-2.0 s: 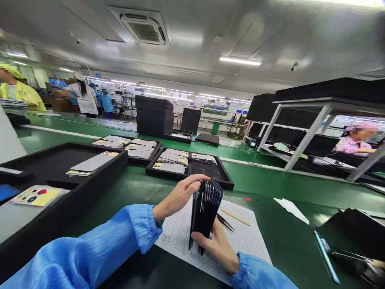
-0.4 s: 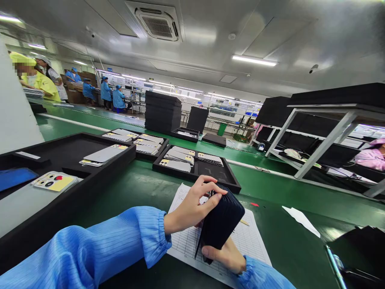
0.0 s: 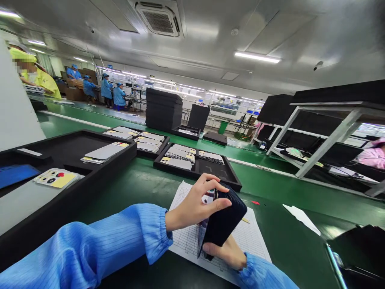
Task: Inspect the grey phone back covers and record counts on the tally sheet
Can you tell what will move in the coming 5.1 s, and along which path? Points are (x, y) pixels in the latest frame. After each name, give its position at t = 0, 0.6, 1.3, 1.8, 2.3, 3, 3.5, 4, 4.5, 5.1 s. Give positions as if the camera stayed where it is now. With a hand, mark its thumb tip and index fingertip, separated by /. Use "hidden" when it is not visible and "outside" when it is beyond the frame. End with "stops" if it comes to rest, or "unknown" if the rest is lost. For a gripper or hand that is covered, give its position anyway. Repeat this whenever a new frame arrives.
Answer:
left hand: (229, 202)/(230, 195) (217, 192)/(222, 191) (226, 207)/(224, 193) (223, 210)/(226, 195) (230, 216)/(226, 195) (230, 217)/(225, 195) (233, 224)/(225, 196) (222, 221)/(225, 197) (228, 221)/(222, 199) (225, 200)/(217, 194)
right hand: (204, 247)/(196, 220) (207, 244)/(197, 209) (203, 246)/(197, 208) (203, 242)/(196, 211) (203, 245)/(195, 211) (201, 246)/(198, 204) (200, 246)/(194, 207) (197, 246)/(195, 207) (194, 248)/(194, 207) (198, 249)/(195, 211)

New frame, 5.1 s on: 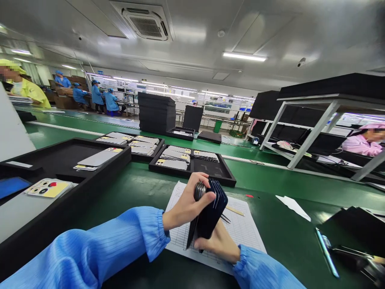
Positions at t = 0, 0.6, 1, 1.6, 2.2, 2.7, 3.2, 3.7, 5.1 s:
stack of grey phone back covers: (208, 212) (187, 240) (185, 250) (214, 202) (207, 200) (224, 167) (215, 166) (211, 168) (204, 165)
right hand: (194, 244)/(190, 209) (208, 232)/(194, 207) (205, 233)/(194, 213) (228, 202)/(225, 187) (215, 204)/(218, 195) (232, 164)/(232, 164) (222, 164)/(221, 162) (216, 164)/(216, 166) unknown

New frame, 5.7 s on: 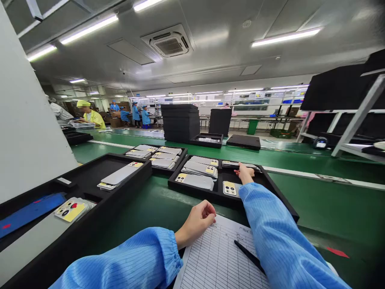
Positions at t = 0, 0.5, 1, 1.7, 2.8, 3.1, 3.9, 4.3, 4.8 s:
stack of grey phone back covers: (239, 166) (242, 155) hidden outside outside hidden (184, 288) (189, 288) outside
left hand: (214, 216)/(215, 215) (214, 217)/(215, 216) (212, 210)/(212, 179) (196, 264)/(188, 208) unknown
right hand: (242, 164)/(242, 166) (243, 154)/(242, 156) (221, 222)/(221, 220) outside/(186, 234) outside/(172, 271) outside/(172, 268) outside/(184, 234) outside/(186, 239) outside/(188, 240)

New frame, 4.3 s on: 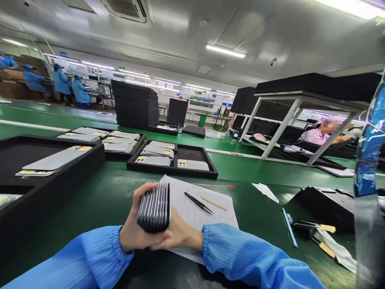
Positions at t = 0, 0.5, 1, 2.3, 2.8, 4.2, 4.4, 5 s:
stack of grey phone back covers: (155, 208) (158, 203) (160, 203) (157, 203) (157, 204) (155, 203) (155, 203) (157, 200)
left hand: (167, 228)/(151, 183) (168, 220)/(153, 172) (138, 207)/(162, 181) (146, 202)/(160, 181) (151, 203)/(161, 181) (152, 204)/(161, 191) (159, 207)/(161, 191) (168, 218)/(150, 173)
right hand: (146, 247)/(149, 197) (146, 237)/(150, 198) (143, 238)/(145, 211) (140, 241)/(140, 211) (140, 241)/(144, 213) (141, 242)/(145, 209) (140, 242)/(146, 201) (145, 239)/(146, 200)

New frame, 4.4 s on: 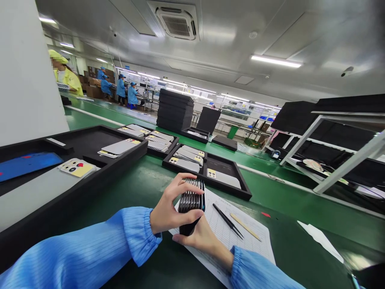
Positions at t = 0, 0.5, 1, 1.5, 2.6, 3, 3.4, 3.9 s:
stack of grey phone back covers: (192, 205) (193, 203) (198, 203) (200, 204) (182, 198) (199, 206) (197, 208) (195, 209)
left hand: (199, 211)/(203, 196) (204, 224)/(191, 176) (203, 234)/(204, 199) (203, 234)/(203, 202) (196, 202)/(193, 194) (202, 217)/(192, 172) (192, 191)/(194, 177) (194, 196)/(192, 176)
right hand: (173, 237)/(180, 199) (176, 236)/(181, 199) (178, 233)/(177, 225) (177, 234)/(176, 226) (178, 226)/(185, 194) (175, 238)/(178, 216) (184, 230)/(180, 213) (183, 232)/(179, 217)

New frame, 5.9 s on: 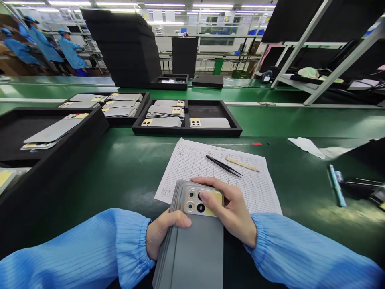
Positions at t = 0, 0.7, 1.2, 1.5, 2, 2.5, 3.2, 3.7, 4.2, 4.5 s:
stack of grey phone back covers: (191, 239) (194, 240) (192, 238) (191, 238) (190, 236) (181, 219) (185, 223) (192, 236) stops
single grey phone back cover: hidden hidden hidden hidden hidden (216, 191) (226, 240) stops
left hand: (191, 222)/(210, 208) (190, 227)/(205, 217) (188, 223)/(205, 213) (186, 220)/(203, 220) (186, 214)/(203, 215) (176, 197)/(197, 193) (186, 208)/(198, 196) (199, 229)/(210, 208) (197, 227)/(212, 212) (197, 228)/(211, 213)
right hand: (201, 193)/(194, 183) (205, 197)/(195, 186) (205, 213)/(197, 183) (204, 211)/(196, 183) (201, 204)/(196, 179) (224, 161)/(222, 155) (205, 192)/(196, 180) (198, 195)/(194, 178) (205, 185)/(194, 181) (206, 186)/(195, 181)

